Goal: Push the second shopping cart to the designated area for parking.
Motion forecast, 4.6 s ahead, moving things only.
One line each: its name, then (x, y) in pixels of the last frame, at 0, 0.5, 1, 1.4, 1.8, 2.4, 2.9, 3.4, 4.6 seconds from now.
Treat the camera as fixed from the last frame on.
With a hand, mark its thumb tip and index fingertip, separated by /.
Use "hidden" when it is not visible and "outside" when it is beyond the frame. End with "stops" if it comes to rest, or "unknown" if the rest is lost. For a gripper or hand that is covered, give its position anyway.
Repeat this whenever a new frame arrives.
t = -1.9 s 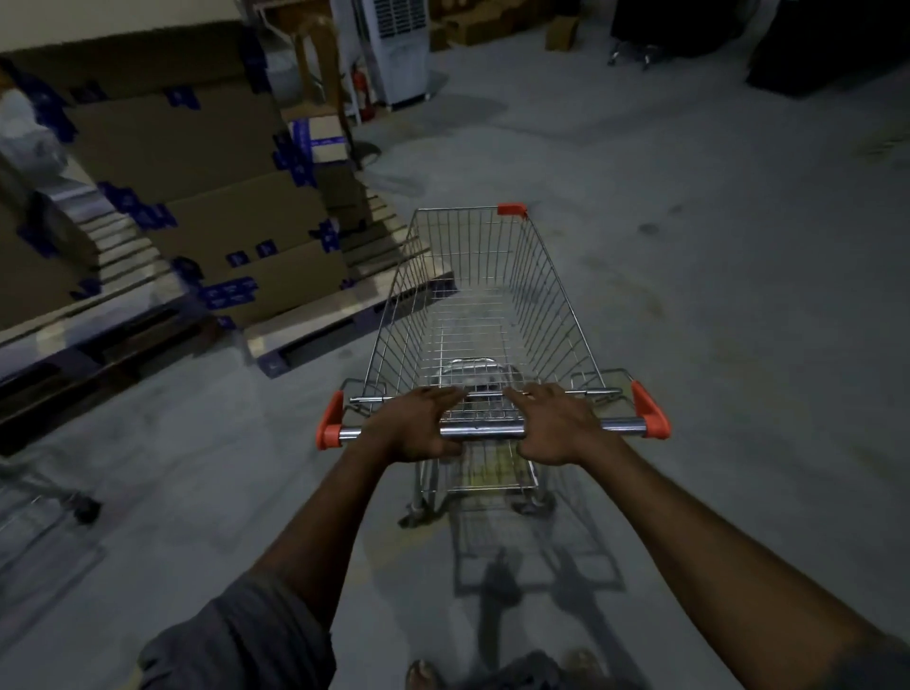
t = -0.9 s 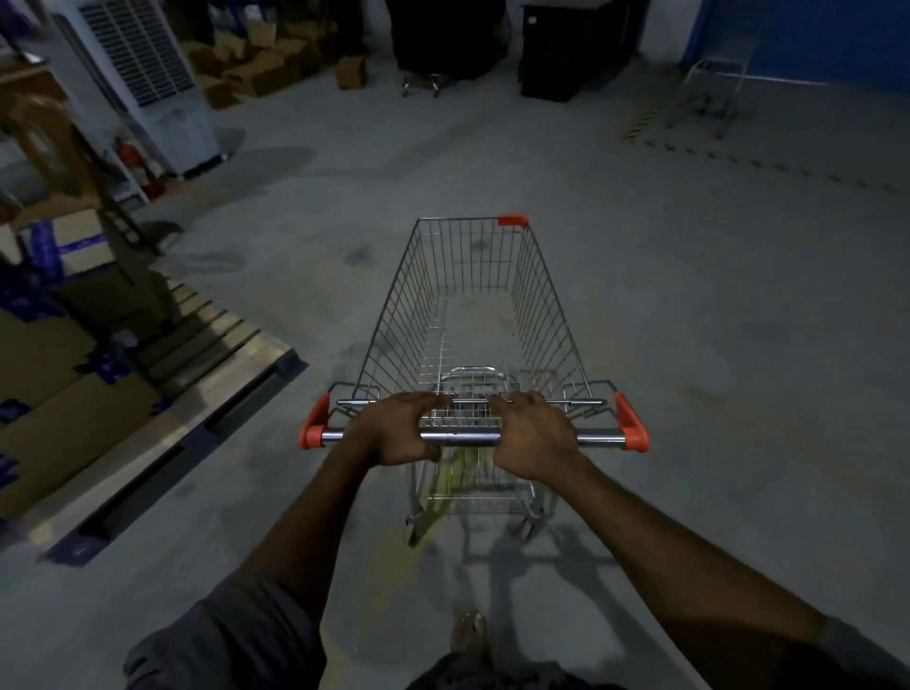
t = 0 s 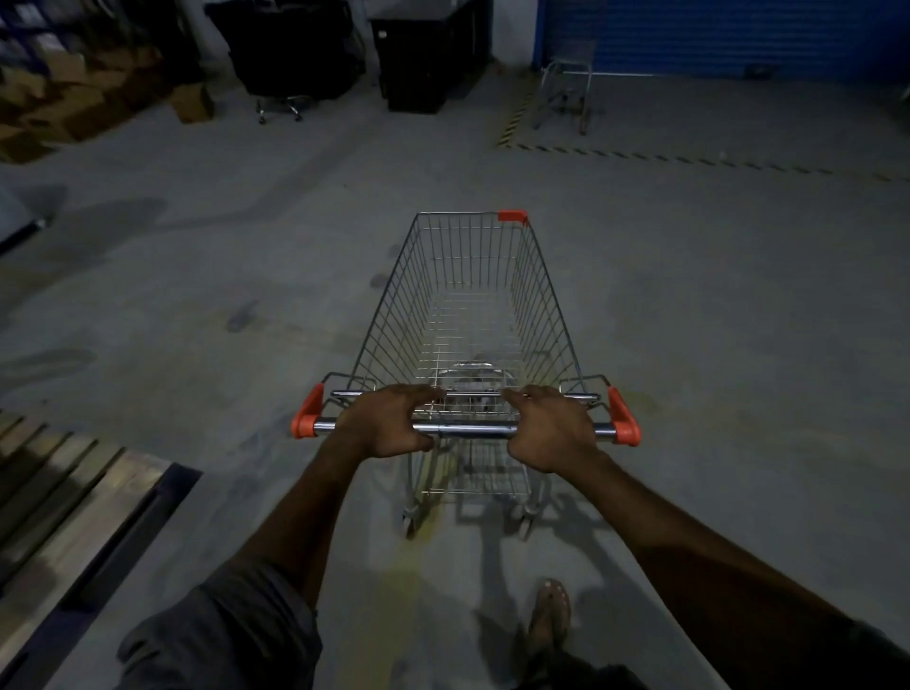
wire shopping cart with orange front-right corner cap: (471, 346) (528, 263) (561, 197) (584, 160) (615, 134) (653, 107) (664, 87) (677, 67) (703, 30)
left hand: (435, 443)/(441, 388) (495, 335)/(503, 293) (531, 251)/(536, 224) (557, 202)/(564, 182) (589, 172)/(586, 164) (625, 139)/(620, 136) (639, 114)/(624, 118) (653, 94)/(652, 87) (692, 51)/(690, 43)
right hand: (516, 443)/(506, 392) (563, 333)/(556, 302) (591, 254)/(586, 244) (605, 212)/(607, 208) (634, 175)/(638, 180) (669, 151)/(668, 145) (677, 120)/(680, 117) (692, 94)/(688, 100) (717, 60)/(714, 51)

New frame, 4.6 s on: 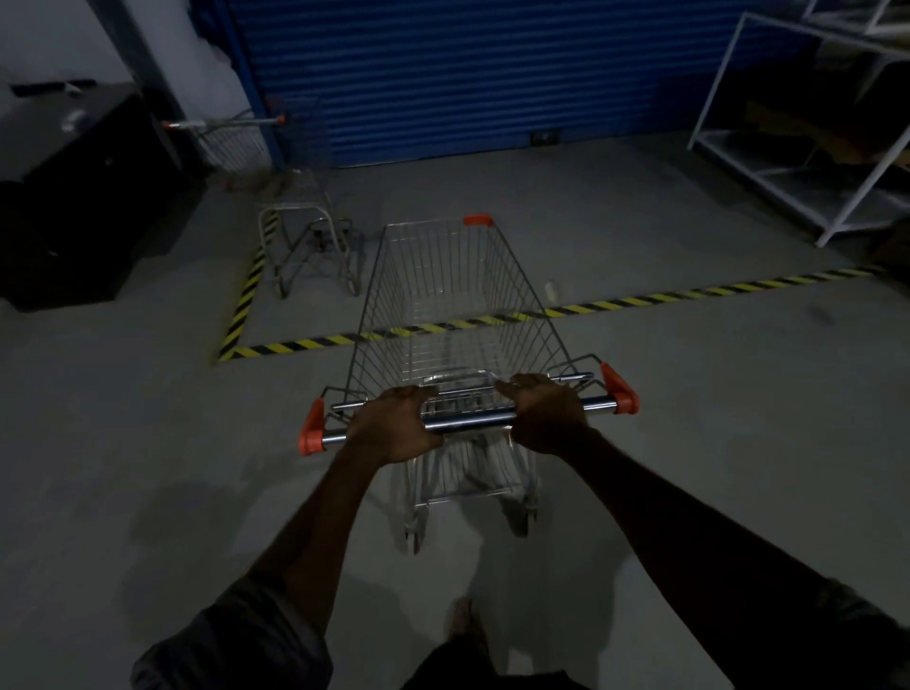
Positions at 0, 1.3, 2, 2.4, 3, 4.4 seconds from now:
wire shopping cart with orange front-right corner cap: (458, 350) (460, 161) (432, 123) (423, 110) (402, 100) (410, 177)
left hand: (446, 438)/(436, 385) (445, 209)/(430, 197) (421, 162)/(417, 155) (409, 149)/(405, 141) (400, 137)/(396, 124) (381, 125)/(384, 109)
right hand: (523, 439)/(506, 395) (470, 195)/(476, 185) (448, 146)/(457, 149) (438, 132)/(445, 134) (425, 119)/(432, 112) (409, 115)/(413, 99)

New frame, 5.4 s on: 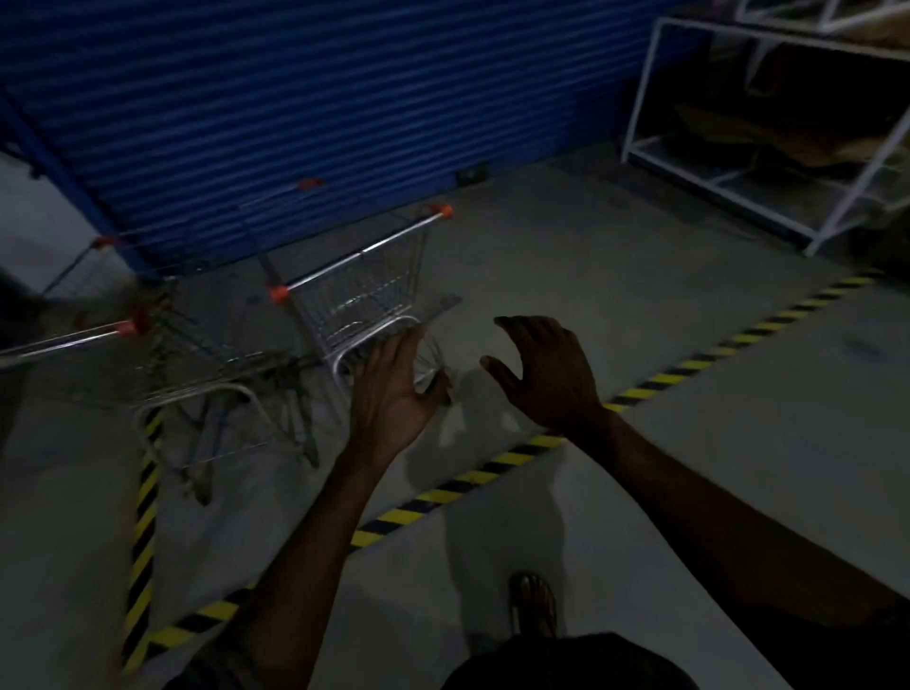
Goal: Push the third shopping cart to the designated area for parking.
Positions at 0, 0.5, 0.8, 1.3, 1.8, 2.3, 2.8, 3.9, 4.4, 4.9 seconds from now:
left hand: (441, 371)/(421, 329) (670, 465)/(666, 389) outside unknown
right hand: (488, 358)/(503, 324) (758, 476)/(786, 428) outside unknown

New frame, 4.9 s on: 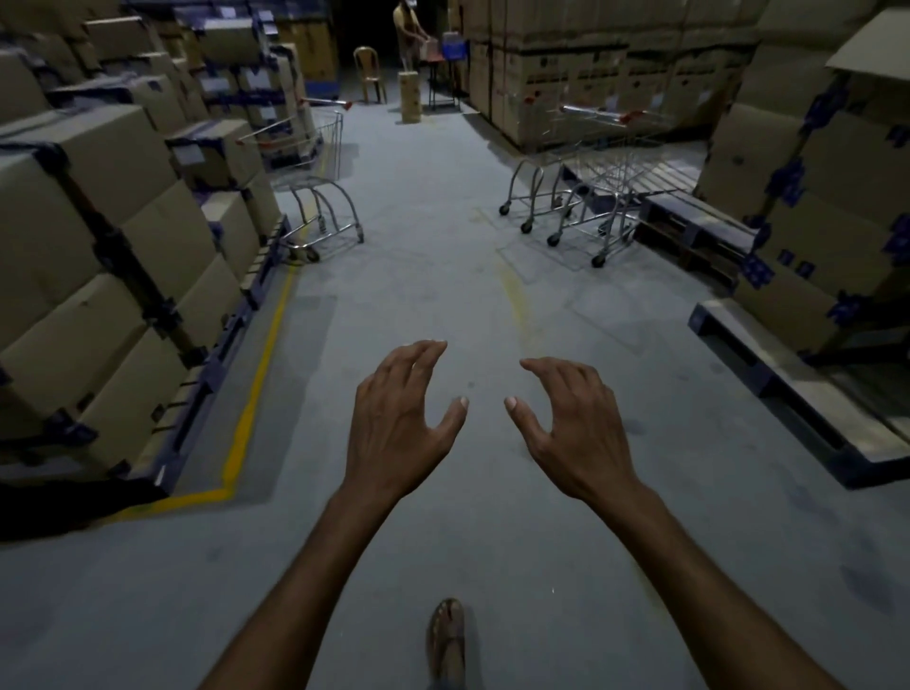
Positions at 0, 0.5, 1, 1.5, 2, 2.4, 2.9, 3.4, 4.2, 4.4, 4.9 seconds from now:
wire shopping cart with orange front-left corner cap: (607, 178) (607, 178) (607, 178) (607, 178) (607, 178) (607, 178) (607, 178) (607, 178) (605, 100) (604, 102) (594, 106)
left hand: (461, 391)/(441, 336) (487, 235)/(478, 200) (537, 167)/(531, 139) (530, 135)/(526, 114) (524, 106)/(524, 90) (544, 96)/(545, 79) (560, 88)/(560, 73) (575, 83)/(576, 71) (583, 120)/(590, 107) (583, 121)/(588, 111) (577, 120)/(577, 120)
right hand: (514, 391)/(525, 358) (514, 237)/(526, 220) (557, 165)/(566, 154) (547, 133)/(554, 126) (534, 103)/(542, 98) (554, 93)/(562, 88) (569, 82)/(575, 77) (582, 79)/(588, 75) (595, 116)/(601, 112) (597, 117)/(602, 118) (588, 126)/(594, 125)

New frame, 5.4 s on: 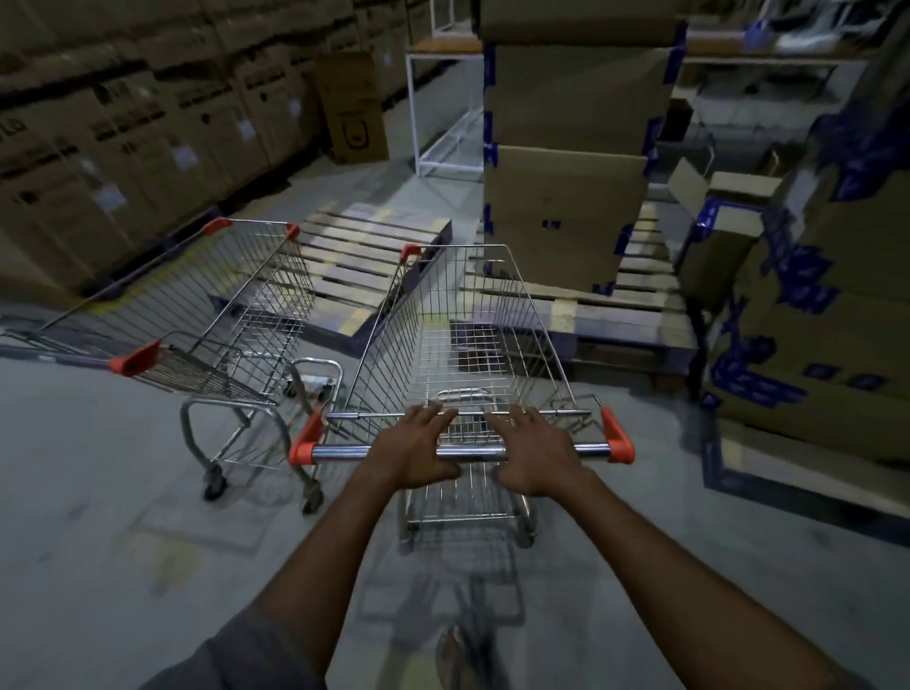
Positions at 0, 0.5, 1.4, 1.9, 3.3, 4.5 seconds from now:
wire shopping cart with orange front-left corner cap: (459, 373) (476, 481) outside outside hidden hidden
left hand: (461, 473)/(453, 405) (472, 615)/(478, 534) outside outside unknown
right hand: (494, 472)/(490, 409) (533, 630)/(542, 557) outside outside unknown

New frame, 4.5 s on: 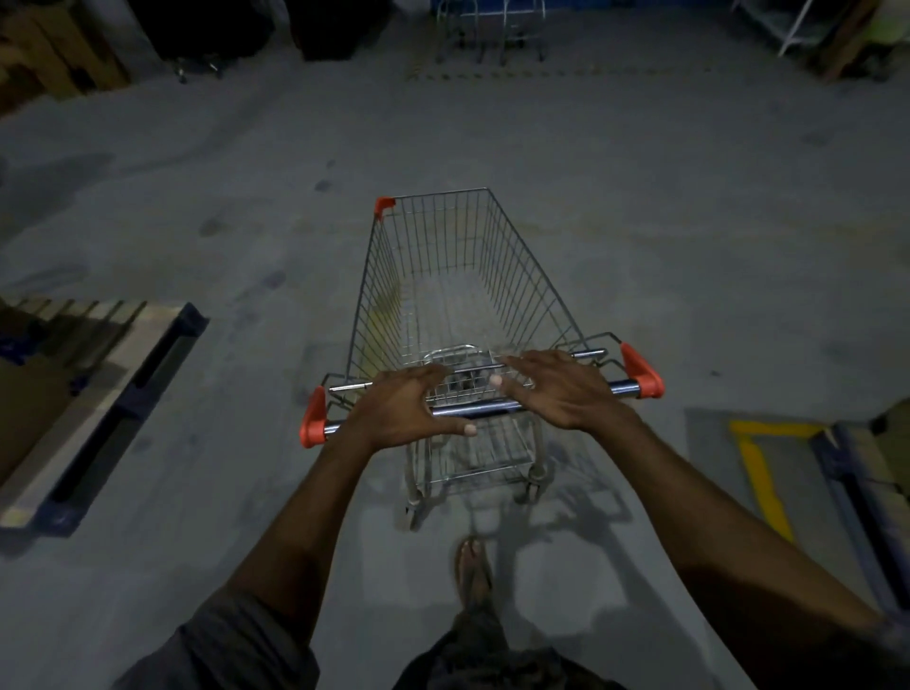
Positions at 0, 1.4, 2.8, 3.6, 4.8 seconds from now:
wire shopping cart with orange front-left corner cap: (458, 330) (523, 109) (570, 9) outside outside
left hand: (473, 423)/(451, 368) (509, 158)/(497, 153) (572, 30)/(549, 45) outside/(552, 13) outside
right hand: (495, 379)/(508, 351) (536, 144)/(560, 146) (578, 30)/(593, 43) (575, 4)/(588, 18) outside

